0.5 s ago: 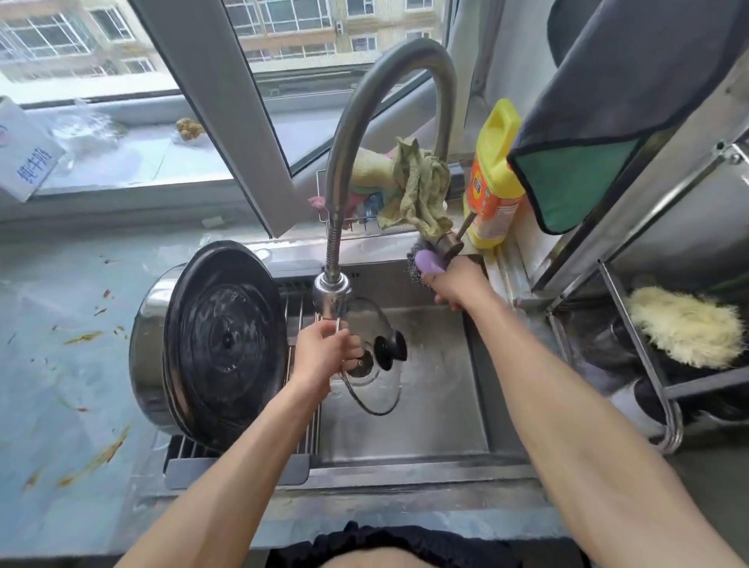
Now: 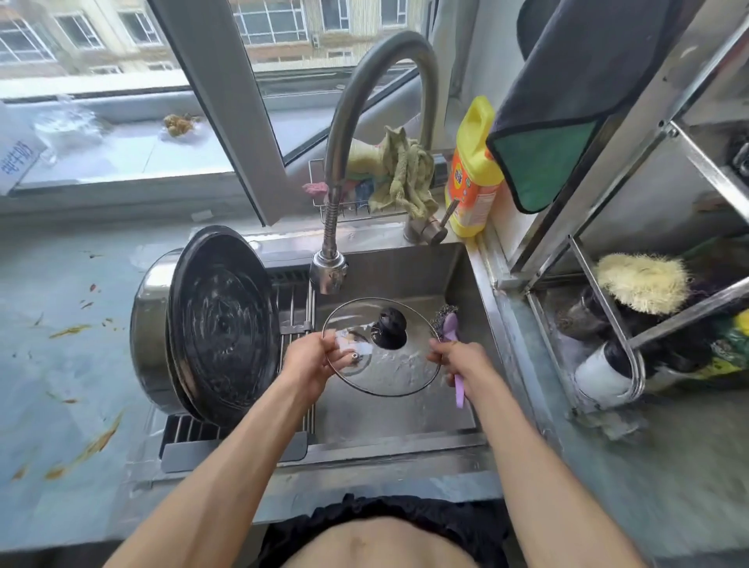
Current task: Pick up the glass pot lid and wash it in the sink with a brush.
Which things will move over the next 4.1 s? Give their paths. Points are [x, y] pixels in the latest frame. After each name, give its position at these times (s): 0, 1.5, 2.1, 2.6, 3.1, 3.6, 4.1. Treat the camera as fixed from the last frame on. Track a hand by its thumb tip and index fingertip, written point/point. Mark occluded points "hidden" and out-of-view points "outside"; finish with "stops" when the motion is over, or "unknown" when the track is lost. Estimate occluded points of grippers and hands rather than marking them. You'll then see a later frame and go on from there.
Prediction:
glass pot lid with black knob: [382, 347] [348, 378] [295, 333] [292, 340] [269, 339] [270, 329] [270, 329]
purple-handled steel wool brush: [452, 345] [305, 320] [266, 259] [274, 275] [301, 316] [504, 321] [522, 322]
left hand: [334, 342]/[339, 337] [217, 313]/[218, 287] [180, 308]/[177, 264] [176, 309]/[174, 265] [201, 307]/[216, 284] [395, 342]/[404, 345] [414, 348]/[419, 355]
right hand: [430, 343]/[431, 349] [336, 354]/[342, 360] [273, 296]/[276, 300] [249, 305]/[269, 310] [304, 335]/[307, 340] [517, 354]/[511, 354] [522, 342]/[533, 343]

